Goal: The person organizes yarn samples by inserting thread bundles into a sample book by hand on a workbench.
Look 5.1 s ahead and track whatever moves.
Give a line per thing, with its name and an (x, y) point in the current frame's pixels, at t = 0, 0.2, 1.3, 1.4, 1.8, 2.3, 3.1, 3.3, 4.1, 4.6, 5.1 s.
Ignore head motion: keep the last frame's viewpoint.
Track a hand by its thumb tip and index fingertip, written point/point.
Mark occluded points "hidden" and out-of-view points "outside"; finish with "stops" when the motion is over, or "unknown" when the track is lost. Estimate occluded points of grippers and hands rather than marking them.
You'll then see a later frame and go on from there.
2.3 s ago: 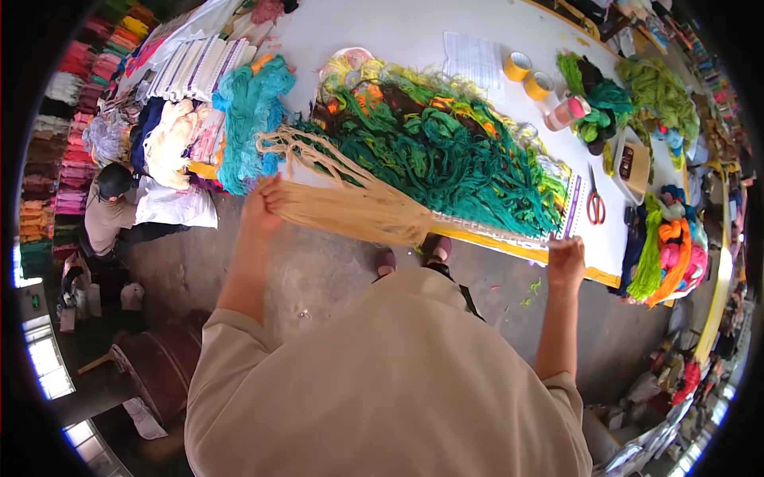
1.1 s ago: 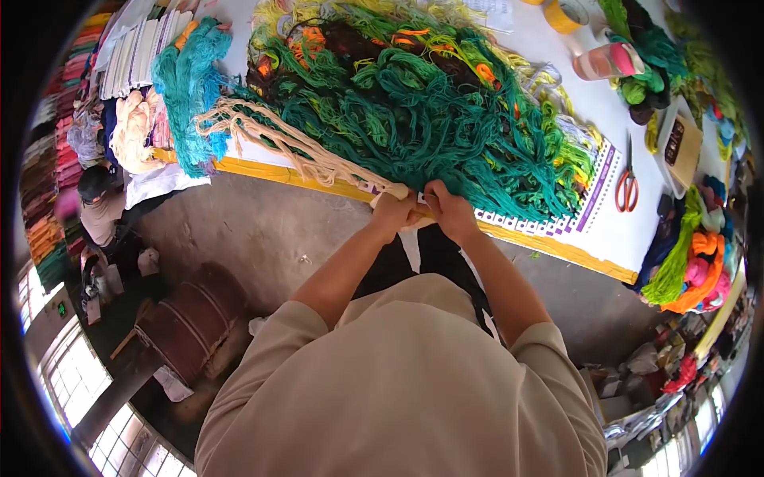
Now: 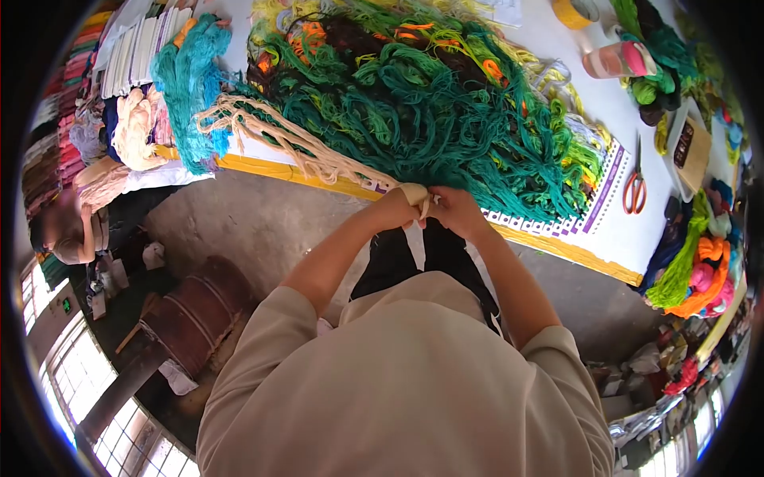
thick beige yarn bundle: (411, 193) (397, 185) (363, 178) (337, 190) (271, 173) (292, 209) (225, 338) (220, 346) (232, 353) (239, 358) (247, 360)
thin beige thread bunch: (425, 207) (426, 202) (409, 190) (384, 188) (336, 165) (292, 119) stops
left hand: (417, 211)/(422, 209) (413, 200)/(413, 200) (379, 180)/(378, 190) (352, 174)/(354, 188) (243, 128)/(244, 139) (273, 171)/(308, 173) (251, 365)/(278, 350) (244, 371)/(272, 368) (259, 379)/(281, 360) (264, 391)/(287, 375) (243, 364)/(282, 364)
right hand: (425, 207)/(432, 195) (429, 212)/(436, 194) (435, 204)/(437, 190) (434, 204)/(436, 190) (434, 202)/(436, 191) (412, 214)/(417, 193) (284, 367)/(281, 361) (288, 377)/(286, 371) (294, 386)/(293, 380) (293, 379)/(298, 375) (312, 384)/(311, 382)

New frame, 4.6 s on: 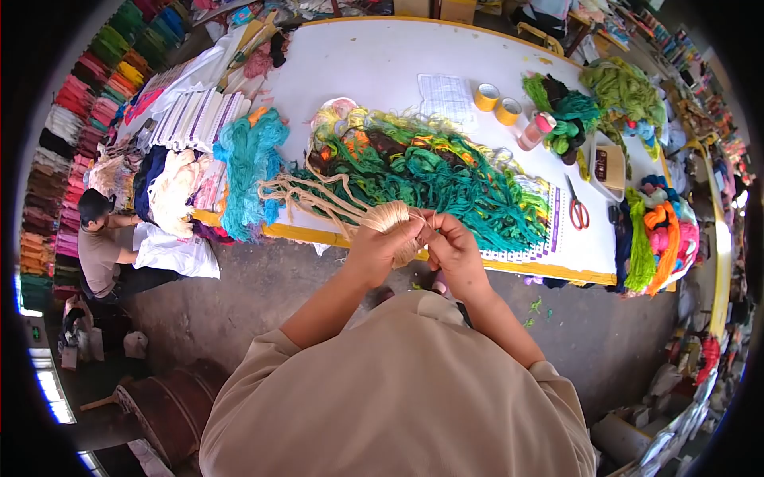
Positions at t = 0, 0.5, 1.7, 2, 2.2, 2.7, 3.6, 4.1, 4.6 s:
thick beige yarn bundle: (390, 219) (393, 224) (394, 218) (392, 218) (392, 217) (389, 212) (345, 233) (326, 250) (419, 245)
thin beige thread bunch: hidden hidden (431, 205) (433, 207) (432, 204) (430, 205) (494, 247) (545, 319) (445, 245)
left hand: (416, 221)/(425, 218) (400, 212)/(424, 209) (413, 213)/(431, 210) (410, 210)/(430, 208) (414, 212)/(430, 207) (410, 207)/(426, 204) (290, 206)/(293, 207) (292, 217)/(301, 214) (446, 247)/(443, 251)
right hand: (426, 228)/(424, 234) (442, 216)/(438, 222) (427, 224)/(429, 224) (432, 218)/(431, 218) (425, 220)/(424, 219) (429, 214)/(429, 215) (558, 241)/(559, 244) (606, 281)/(602, 279) (456, 242)/(456, 241)

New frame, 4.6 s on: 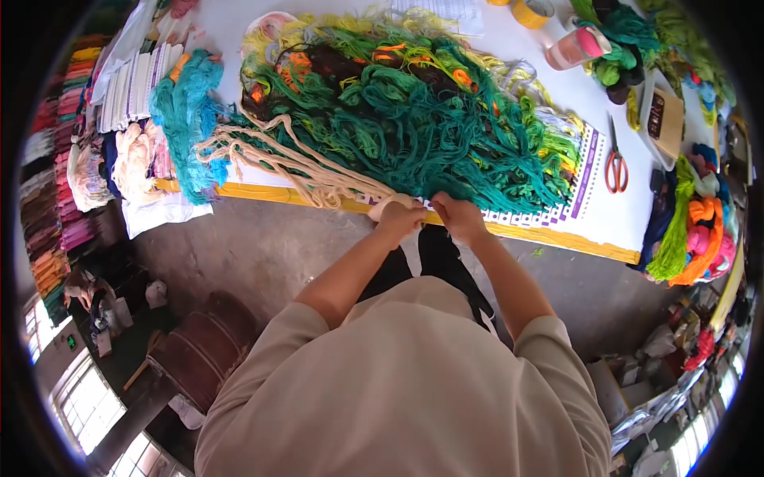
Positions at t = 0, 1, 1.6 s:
left hand: (424, 210)/(421, 213) (415, 196)/(412, 206) (410, 195)/(414, 203)

